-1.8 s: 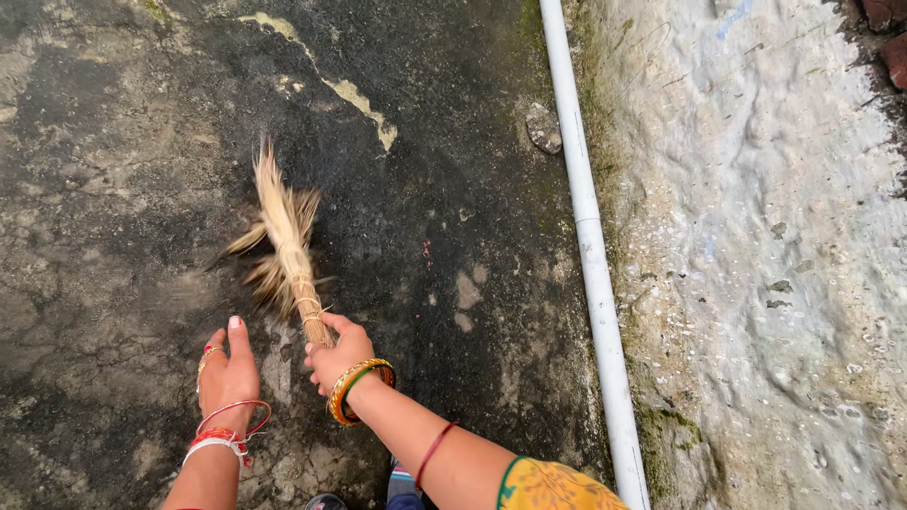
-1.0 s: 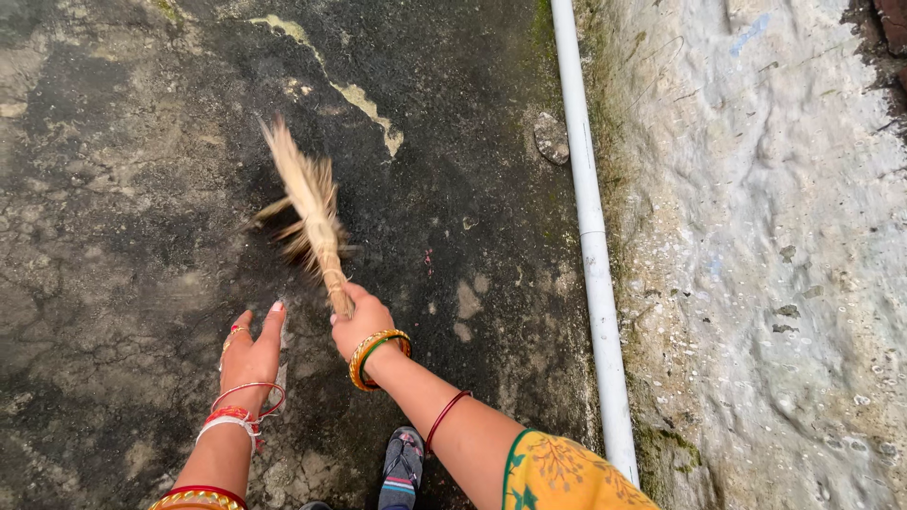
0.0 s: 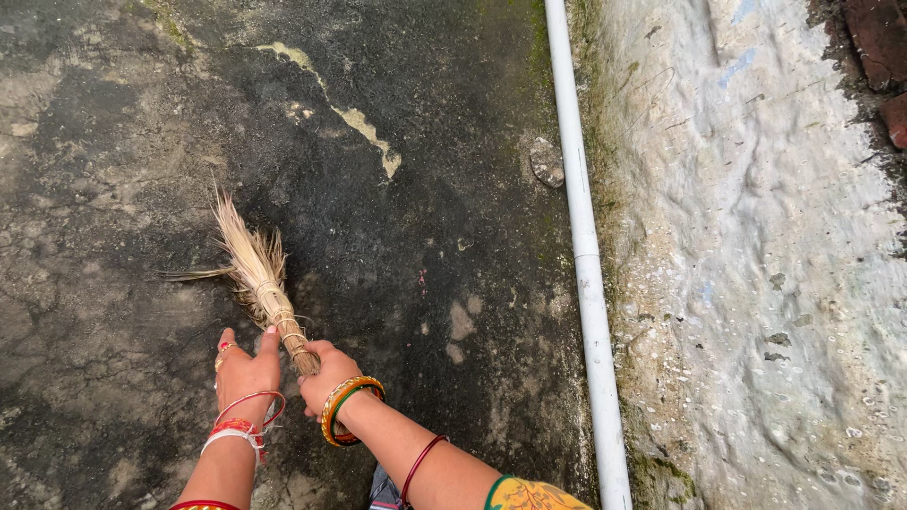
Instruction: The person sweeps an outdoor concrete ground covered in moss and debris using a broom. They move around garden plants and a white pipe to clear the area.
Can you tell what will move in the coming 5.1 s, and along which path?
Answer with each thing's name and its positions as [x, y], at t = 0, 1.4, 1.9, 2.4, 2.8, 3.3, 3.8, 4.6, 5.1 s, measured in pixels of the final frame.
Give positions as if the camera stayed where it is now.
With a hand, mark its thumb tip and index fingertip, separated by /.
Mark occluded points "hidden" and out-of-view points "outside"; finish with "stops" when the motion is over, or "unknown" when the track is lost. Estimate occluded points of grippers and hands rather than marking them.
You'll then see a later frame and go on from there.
straw hand broom: [269, 297] [283, 298] [241, 295] [276, 277] [167, 443] [261, 276] [170, 508] [229, 389] [265, 316]
left hand: [274, 329]/[222, 331] [277, 317]/[254, 323] [258, 298]/[219, 307] [239, 320]/[204, 334] [222, 333]/[188, 349] [228, 329]/[203, 341] [230, 393]/[198, 413] [186, 432]/[157, 458] [171, 405]/[155, 419]
right hand: [303, 382]/[307, 346] [299, 370]/[313, 337] [314, 401]/[313, 357] [292, 359]/[302, 321] [284, 489]/[276, 457] [305, 384]/[311, 340] outside/[292, 506] outside [287, 412]/[295, 371]

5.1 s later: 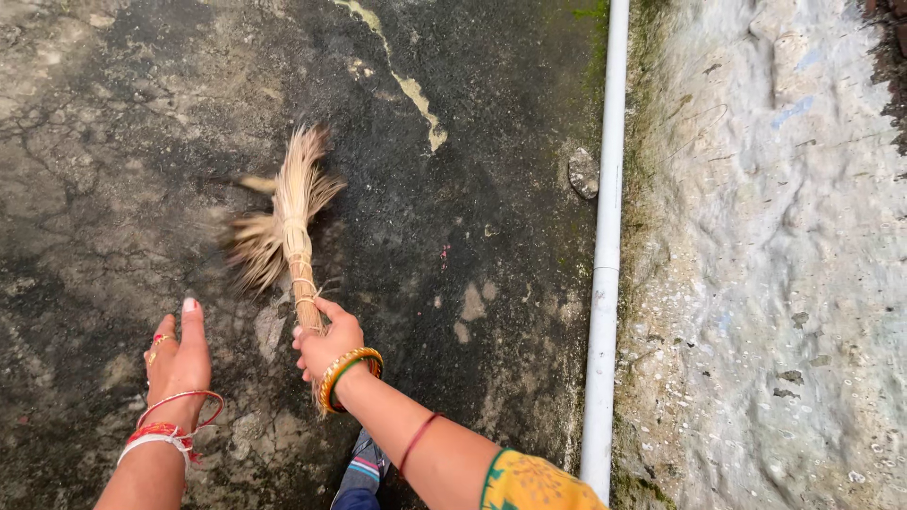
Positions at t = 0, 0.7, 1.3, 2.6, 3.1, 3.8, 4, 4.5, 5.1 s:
straw hand broom: [296, 241] [106, 424] outside hidden [90, 169] [137, 184] [76, 155] [14, 203] outside
left hand: [190, 301]/[166, 317] [215, 283]/[196, 298] [136, 239]/[113, 259] [25, 301]/[17, 322] outside outside outside outside outside
right hand: [297, 338]/[311, 303] [230, 473]/[231, 436] [209, 464]/[190, 423] unknown

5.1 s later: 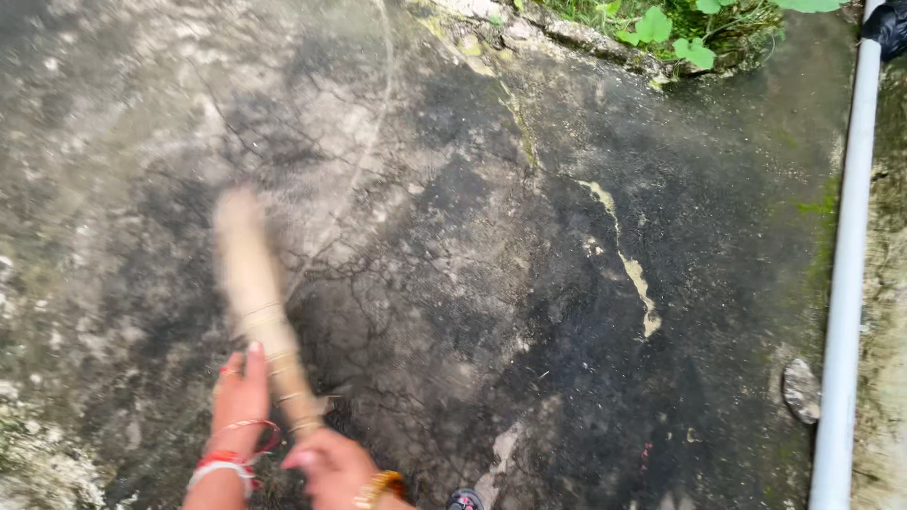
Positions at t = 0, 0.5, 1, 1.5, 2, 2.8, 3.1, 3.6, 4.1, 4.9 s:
straw hand broom: [264, 319] [334, 302] outside outside outside [131, 314] [67, 384] [345, 211] [248, 286] [238, 202]
left hand: [257, 346]/[235, 356] [186, 377]/[172, 391] outside outside outside [56, 367]/[56, 384] [140, 338]/[123, 361] [270, 265]/[247, 280] [308, 250]/[271, 257] [270, 204]/[239, 214]
right hand: [302, 452]/[293, 460] [343, 375]/[333, 379] outside outside outside [152, 427]/[149, 424] [178, 475]/[164, 481] [346, 309]/[352, 299] [328, 388]/[319, 388] [281, 291]/[280, 274]

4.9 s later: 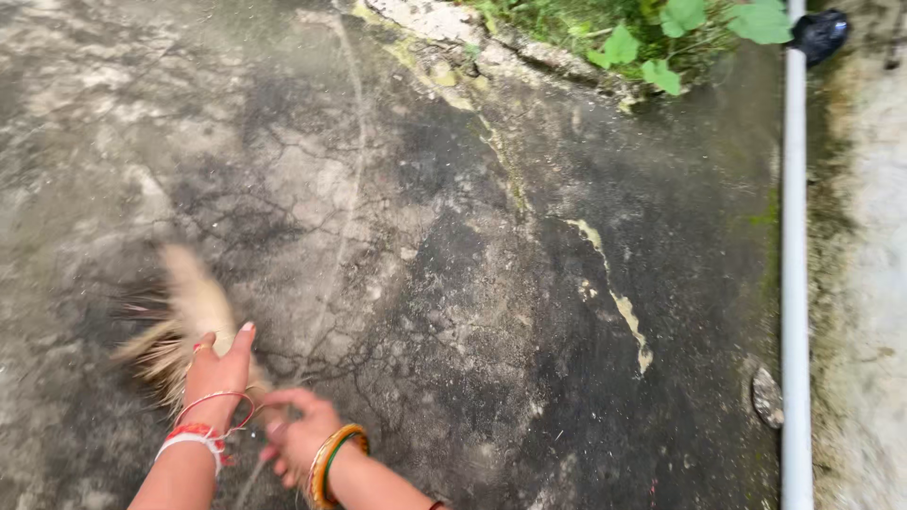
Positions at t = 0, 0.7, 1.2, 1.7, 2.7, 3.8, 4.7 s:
straw hand broom: [210, 323] [49, 345] [232, 214] outside [146, 270] [16, 184] [128, 94]
left hand: [250, 318]/[207, 324] [135, 291]/[99, 306] [87, 303]/[55, 321] [42, 307]/[16, 328] [77, 279]/[47, 299] outside outside
right hand: [281, 425]/[274, 399] [155, 458]/[176, 417] [224, 335]/[260, 297] outside/[47, 471] [204, 369]/[213, 338] [66, 267]/[82, 247] [166, 163]/[181, 151]

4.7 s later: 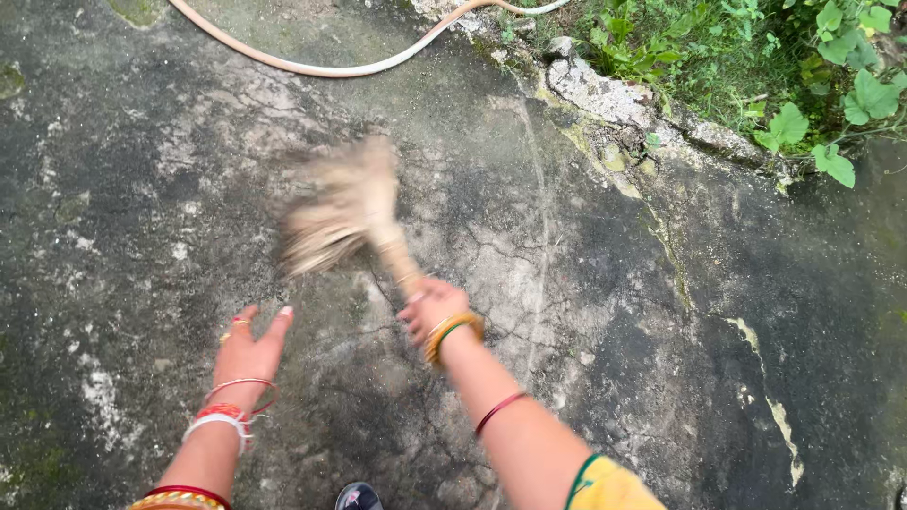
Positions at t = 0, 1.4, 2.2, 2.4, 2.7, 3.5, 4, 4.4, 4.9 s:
straw hand broom: [380, 229] [446, 246] [564, 235] [632, 228] [654, 216] [570, 185] [689, 425] [639, 248] [809, 502]
left hand: [287, 311]/[247, 307] [496, 238]/[456, 235] [575, 238]/[535, 231] [594, 239]/[555, 233] [595, 243]/[557, 234] [577, 214]/[545, 203] [639, 286]/[608, 268] [643, 272]/[608, 252] [732, 399]/[694, 369]
right hand: [414, 301]/[416, 281] [538, 349]/[525, 329] [609, 335]/[598, 324] [619, 294]/[629, 281] [626, 326]/[654, 312] [543, 268]/[550, 264] [640, 434]/[642, 439] [622, 319]/[626, 312] outside

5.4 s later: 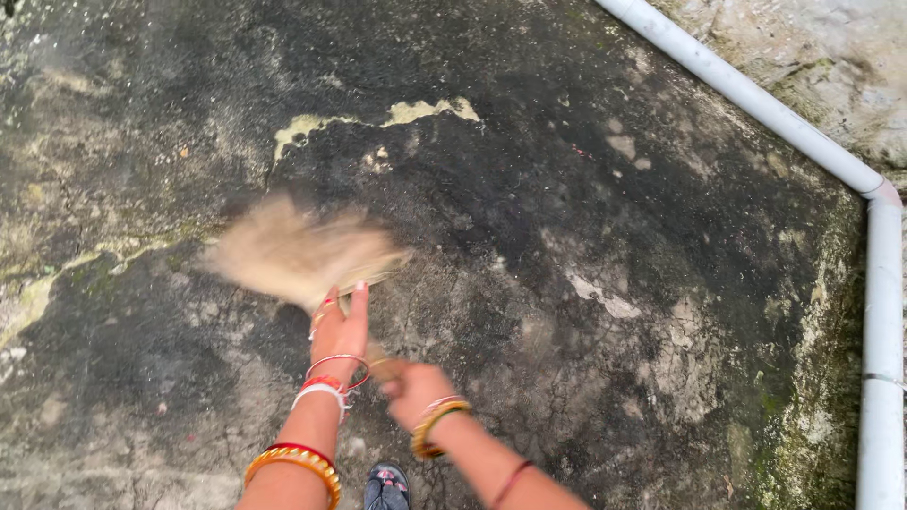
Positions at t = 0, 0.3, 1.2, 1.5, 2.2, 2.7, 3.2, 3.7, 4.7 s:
straw hand broom: [315, 286] [309, 211] [233, 229] [441, 153] outside [331, 148] [42, 82] [185, 48] outside
left hand: [363, 282]/[330, 285] [357, 247]/[321, 247] [284, 240]/[243, 239] [214, 234]/[190, 238] [36, 226]/[6, 240] [125, 212]/[99, 228] [110, 164]/[91, 191] [67, 166]/[58, 200] outside
right hand: [395, 384]/[386, 367] [402, 336]/[405, 309] [350, 327]/[343, 297] [459, 251]/[467, 238] [157, 302]/[152, 278] [337, 197]/[352, 192] [221, 160]/[210, 131] [226, 112]/[247, 109] [70, 393]/[77, 371]

